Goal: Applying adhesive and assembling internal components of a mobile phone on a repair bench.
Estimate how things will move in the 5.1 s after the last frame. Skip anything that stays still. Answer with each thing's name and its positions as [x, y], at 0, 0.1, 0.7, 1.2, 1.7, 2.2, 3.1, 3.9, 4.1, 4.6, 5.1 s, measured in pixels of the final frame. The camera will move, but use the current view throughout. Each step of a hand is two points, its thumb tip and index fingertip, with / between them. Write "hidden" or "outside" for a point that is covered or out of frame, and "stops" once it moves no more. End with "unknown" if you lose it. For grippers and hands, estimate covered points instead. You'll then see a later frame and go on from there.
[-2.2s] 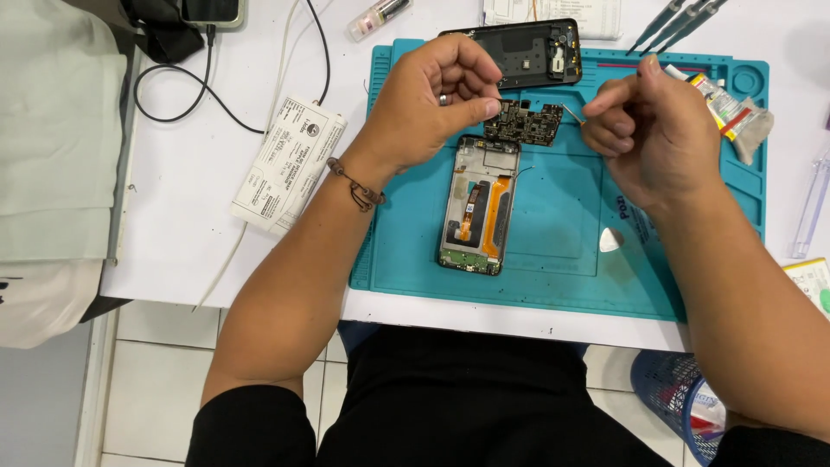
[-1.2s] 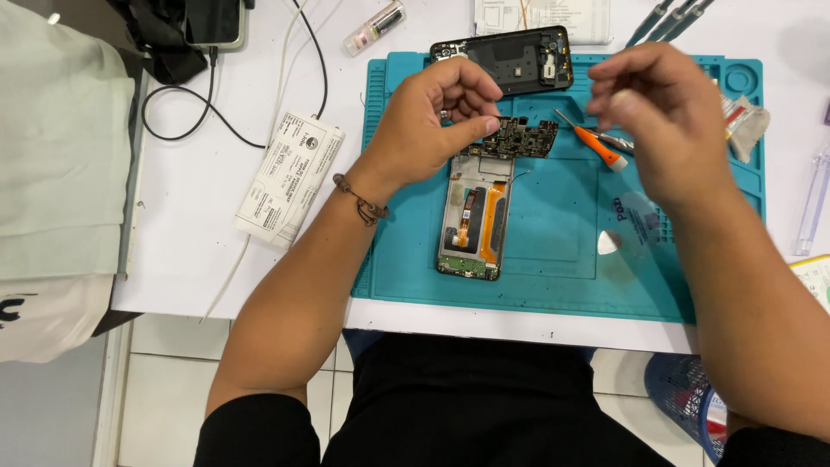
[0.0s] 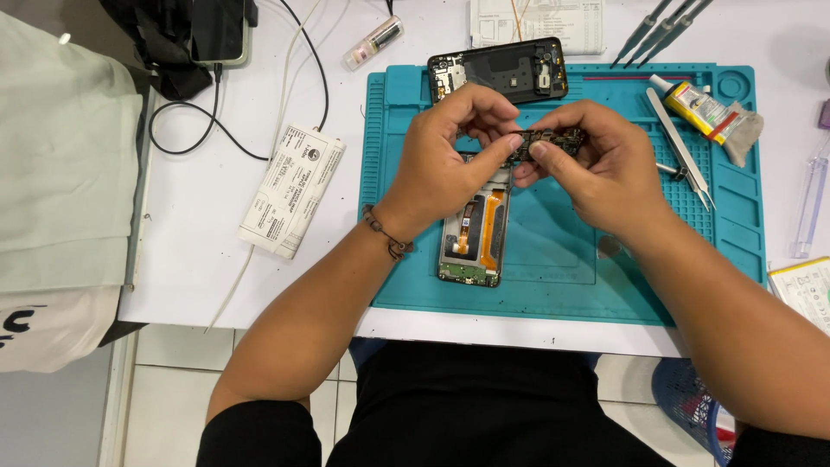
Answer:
black phone circuit board: [545, 144] [545, 146] [548, 149] [550, 151] [548, 153] [566, 136] [554, 151] [549, 152] [547, 150] [526, 163] [526, 162]
left hand: [519, 138]/[515, 121] [519, 140]/[518, 124] [522, 146]/[523, 123] [523, 149]/[526, 123] [523, 150]/[526, 127] [479, 103]/[486, 85] [515, 151]/[519, 149] [517, 149]/[518, 151] [517, 147]/[518, 149] [499, 157]/[506, 159] [516, 150]/[514, 156]
right hand: [535, 148]/[533, 129] [534, 148]/[533, 131] [532, 149]/[533, 142] [535, 150]/[533, 146] [536, 150]/[535, 149] [556, 131]/[553, 127] [534, 151]/[528, 144] [535, 151]/[529, 147] [536, 150]/[528, 146] [526, 163]/[528, 136] [524, 154]/[530, 149]

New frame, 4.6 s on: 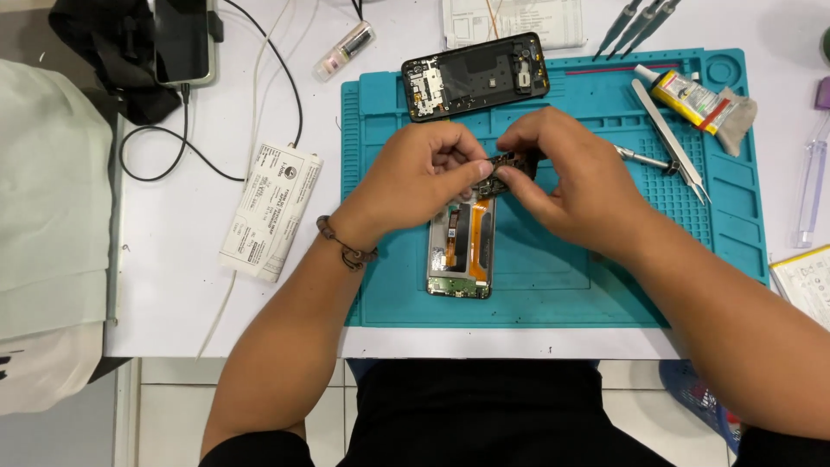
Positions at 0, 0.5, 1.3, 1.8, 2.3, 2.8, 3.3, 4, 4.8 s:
black phone circuit board: [506, 171] [505, 170] [534, 156] [539, 154] [539, 159] [542, 163] [539, 157] [544, 159] [520, 164]
left hand: [478, 167]/[485, 168] [494, 159]/[493, 164] [498, 164]/[496, 168] [503, 157]/[503, 166] [507, 162]/[504, 172] [508, 170]/[505, 176] [506, 162]/[508, 168] [503, 166]/[500, 172] [494, 162]/[489, 170]
right hand: [507, 170]/[506, 143] [503, 163]/[508, 158] [514, 167]/[528, 141] [519, 164]/[531, 126] [516, 166]/[526, 157] [521, 166]/[528, 163] [522, 161]/[522, 151] [525, 160]/[528, 152] [510, 175]/[513, 159]

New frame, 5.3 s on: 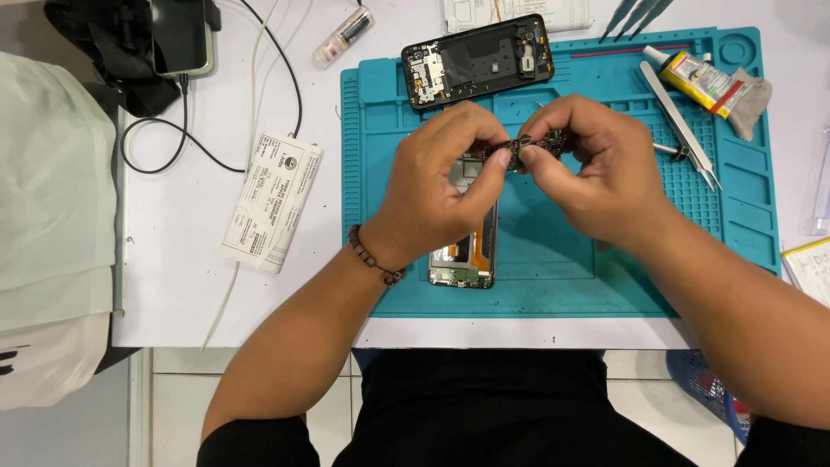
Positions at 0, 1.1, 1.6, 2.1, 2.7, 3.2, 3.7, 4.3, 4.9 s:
black phone circuit board: [534, 147] [591, 63] [547, 99] [432, 70] [539, 93] [562, 70] [564, 72] [547, 147] [565, 72]
phone chassis with orange flex cable: [467, 227] [467, 227] [467, 227] [467, 227] [467, 227] [475, 217] [486, 206] [491, 210] [495, 211]
left hand: [499, 155]/[500, 159] [445, 105]/[442, 70] [462, 104]/[464, 69] [429, 88]/[423, 71] [470, 117]/[459, 74] [507, 222]/[458, 120] [514, 227]/[480, 125] [518, 239]/[484, 139] [523, 240]/[502, 129]
right hand: [527, 151]/[528, 145] [607, 61]/[615, 53] [555, 107]/[573, 79] [535, 124]/[551, 72] [555, 97]/[555, 96] [578, 79]/[588, 73] [578, 82]/[592, 68] [595, 151]/[595, 168] [576, 88]/[608, 50]

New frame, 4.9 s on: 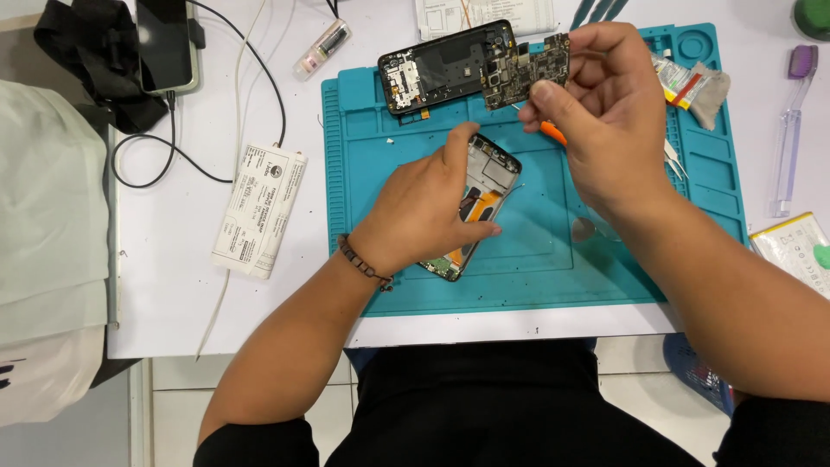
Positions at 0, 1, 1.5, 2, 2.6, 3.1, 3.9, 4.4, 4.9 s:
black phone circuit board: [525, 71] [551, 45] [537, 68] [536, 78] [523, 84] [528, 82] [478, 118] stops
phone chassis with orange flex cable: [472, 206] [473, 170] [469, 166] [463, 168] [452, 165] stops
left hand: [502, 234]/[475, 129] [462, 148]/[466, 127] [453, 149]/[455, 112] [489, 151]/[452, 115] [478, 146]/[443, 94] [480, 152]/[442, 98] stops
right hand: [537, 86]/[563, 49] [579, 56]/[591, 52] [566, 76]/[568, 67] [565, 86]/[570, 76] [554, 85]/[559, 79] [562, 76]/[555, 67] [506, 132]/[518, 108] stops

